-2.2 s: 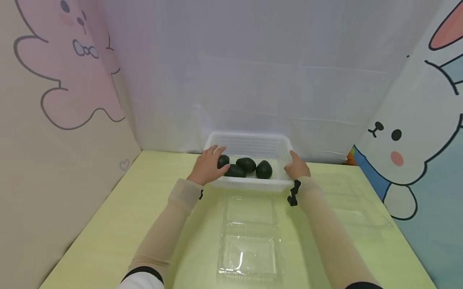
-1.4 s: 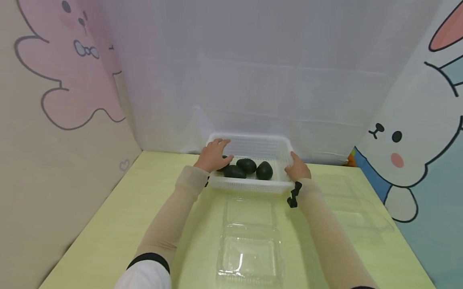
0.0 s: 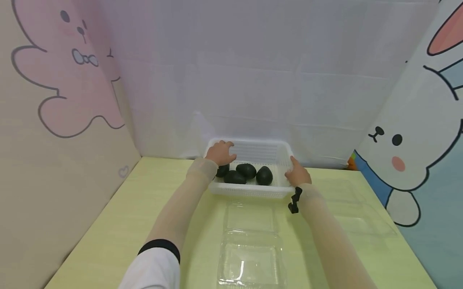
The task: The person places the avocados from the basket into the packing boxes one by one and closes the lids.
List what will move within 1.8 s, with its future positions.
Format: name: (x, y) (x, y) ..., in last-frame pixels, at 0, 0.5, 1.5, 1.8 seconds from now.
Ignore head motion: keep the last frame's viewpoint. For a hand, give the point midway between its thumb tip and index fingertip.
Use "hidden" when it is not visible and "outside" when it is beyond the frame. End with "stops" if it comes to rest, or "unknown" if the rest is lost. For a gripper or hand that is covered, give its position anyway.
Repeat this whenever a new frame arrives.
left hand: (234, 150) (235, 156) (241, 172) (240, 175)

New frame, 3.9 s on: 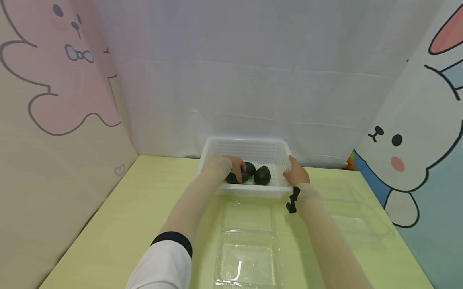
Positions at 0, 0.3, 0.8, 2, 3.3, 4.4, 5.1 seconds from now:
dark green avocado: (236, 177) (234, 177) (235, 173) (240, 169) (245, 179) (245, 197) (244, 207)
left hand: (243, 177) (242, 175) (245, 172) (246, 168) (251, 183) (248, 201) (247, 212)

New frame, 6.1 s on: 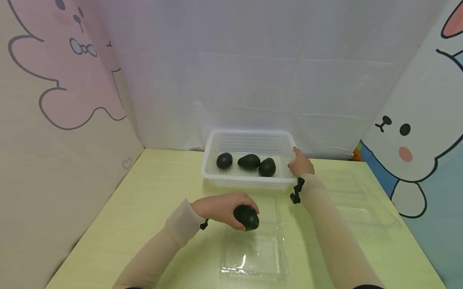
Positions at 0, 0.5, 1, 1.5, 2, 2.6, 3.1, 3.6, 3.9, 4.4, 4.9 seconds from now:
dark green avocado: (246, 218) (246, 234) (245, 241) (244, 248) (244, 252) (245, 255) (246, 257) (244, 253) stops
left hand: (249, 223) (248, 239) (247, 246) (246, 254) (244, 258) (245, 260) (248, 262) (253, 254) (255, 249) (263, 229) (264, 210)

